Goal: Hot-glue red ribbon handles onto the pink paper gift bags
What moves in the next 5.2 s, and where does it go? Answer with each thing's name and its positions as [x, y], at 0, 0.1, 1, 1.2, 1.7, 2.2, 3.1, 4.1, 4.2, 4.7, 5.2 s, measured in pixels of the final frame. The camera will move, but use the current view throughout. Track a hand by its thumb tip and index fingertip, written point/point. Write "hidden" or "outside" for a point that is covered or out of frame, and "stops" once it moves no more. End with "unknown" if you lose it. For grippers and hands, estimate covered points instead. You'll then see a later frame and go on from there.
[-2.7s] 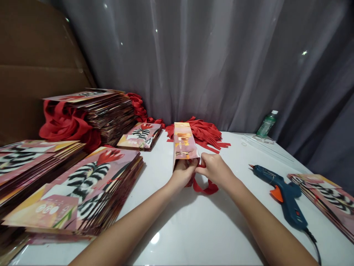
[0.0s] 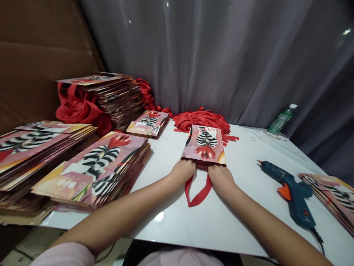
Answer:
red ribbon handle: [197, 197] [198, 197] [198, 197] [193, 198] [194, 204] [199, 203] [201, 207] [206, 206] stops
left hand: [192, 166]/[195, 165] [192, 165]/[195, 163] [191, 167]/[195, 148] [190, 170]/[197, 151] stops
right hand: [213, 171]/[209, 170] [213, 170]/[209, 170] [208, 175]/[216, 178] [199, 190]/[199, 186] [191, 215]/[191, 192] [195, 203]/[194, 183] [204, 198]/[206, 183] [214, 189]/[214, 181] [214, 187]/[214, 181] [210, 179]/[214, 176] [209, 176]/[214, 177]

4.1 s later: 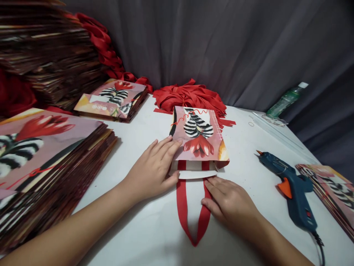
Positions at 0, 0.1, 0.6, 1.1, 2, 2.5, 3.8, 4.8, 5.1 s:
red ribbon handle: [192, 216] [193, 216] [192, 216] [192, 216] [187, 228] [187, 229] [195, 215] stops
blue hot glue gun: [292, 185] [292, 185] [292, 185] [292, 185] [292, 185] [292, 185] [292, 185] outside [297, 230]
left hand: [176, 169]/[183, 143] [176, 169]/[183, 143] [174, 171]/[182, 145] [175, 170]/[182, 144] [164, 194]/[179, 182] [163, 192]/[179, 181] [162, 186]/[180, 179] stops
right hand: [203, 196]/[204, 182] [204, 196]/[204, 184] [199, 181]/[204, 174] [197, 177]/[204, 175] [170, 216]/[173, 194] [171, 214]/[173, 189] [234, 177]/[236, 187] outside/[324, 189] outside/[267, 233]

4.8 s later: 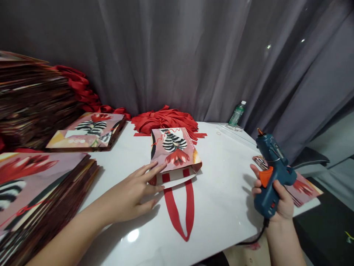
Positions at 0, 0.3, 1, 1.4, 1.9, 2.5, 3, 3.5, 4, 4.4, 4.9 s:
blue hot glue gun: [274, 171] [242, 193] [209, 196] [201, 194] [202, 192] [194, 189] [194, 188] [196, 187] [204, 188] [207, 188] [209, 193]
left hand: [155, 197]/[166, 189] [154, 198]/[167, 190] [153, 198]/[168, 190] [150, 198]/[168, 189] [150, 204]/[168, 193] [149, 202]/[170, 191] [148, 203]/[169, 191] [150, 198]/[169, 189] [149, 201]/[169, 191] [150, 203]/[169, 191] [151, 207]/[169, 192]
right hand: [275, 177]/[261, 169] [249, 219]/[229, 205] [200, 214]/[201, 212] [195, 212]/[199, 211] [195, 195]/[190, 199] [185, 190]/[182, 197] [186, 189]/[184, 195] [188, 190]/[187, 195] [195, 190]/[193, 194] [197, 193]/[197, 198] [199, 201]/[202, 207]

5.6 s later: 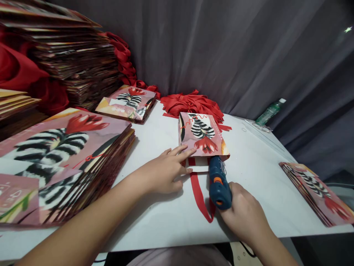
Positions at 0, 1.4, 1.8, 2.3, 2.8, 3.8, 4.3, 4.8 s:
blue hot glue gun: [220, 186] [228, 173] [228, 171] [234, 172] [256, 177] [238, 178] [277, 179] [272, 170]
left hand: [179, 182]/[192, 173] [180, 176]/[189, 174] [181, 175]/[190, 173] [181, 175]/[188, 174] [179, 176]/[189, 174] [178, 179]/[187, 176] [178, 174]/[190, 172] [177, 171]/[189, 171]
right hand: [221, 198]/[226, 198] [216, 182]/[215, 187] [218, 180]/[220, 191] [224, 179]/[225, 190] [243, 183]/[246, 192] [227, 187]/[224, 185] [269, 180]/[263, 180] [267, 162]/[267, 174]

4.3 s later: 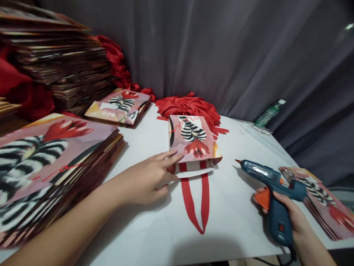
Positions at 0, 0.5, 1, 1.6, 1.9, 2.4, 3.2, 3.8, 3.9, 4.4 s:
blue hot glue gun: [275, 189] [271, 178] [265, 174] stops
left hand: [165, 184]/[179, 182] [165, 181]/[179, 181] [169, 181]/[181, 178] [174, 187]/[183, 179] [174, 186]/[181, 179] [175, 182]/[182, 180] [172, 183]/[180, 183] stops
right hand: [266, 190]/[260, 190] [265, 169]/[266, 182] [209, 193]/[206, 191] [205, 188]/[201, 178] [218, 177]/[214, 178] [220, 166]/[217, 167] [202, 169]/[197, 163] [215, 173]/[225, 185] [217, 173]/[224, 181] [205, 172]/[201, 175]

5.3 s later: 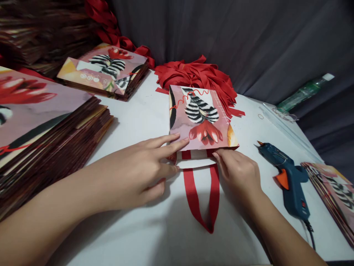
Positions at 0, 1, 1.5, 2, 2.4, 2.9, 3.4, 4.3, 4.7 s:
red ribbon handle: [202, 199] [202, 199] [202, 199] [202, 199] [202, 199] [202, 199] [202, 199] [200, 194] [199, 193]
left hand: [169, 180]/[183, 178] [168, 179]/[179, 178] [166, 180]/[180, 176] [165, 180]/[178, 177] [163, 181]/[177, 176] [166, 176]/[177, 173] [181, 168]/[194, 139] [173, 147]/[198, 129] [185, 159]/[198, 149]
right hand: [218, 155]/[215, 156] [233, 158]/[228, 157] [224, 153]/[223, 158] [288, 162]/[281, 162] [268, 164]/[260, 150] [237, 173]/[229, 169] [217, 177]/[209, 171] [200, 167]/[201, 150] [199, 159]/[199, 154]

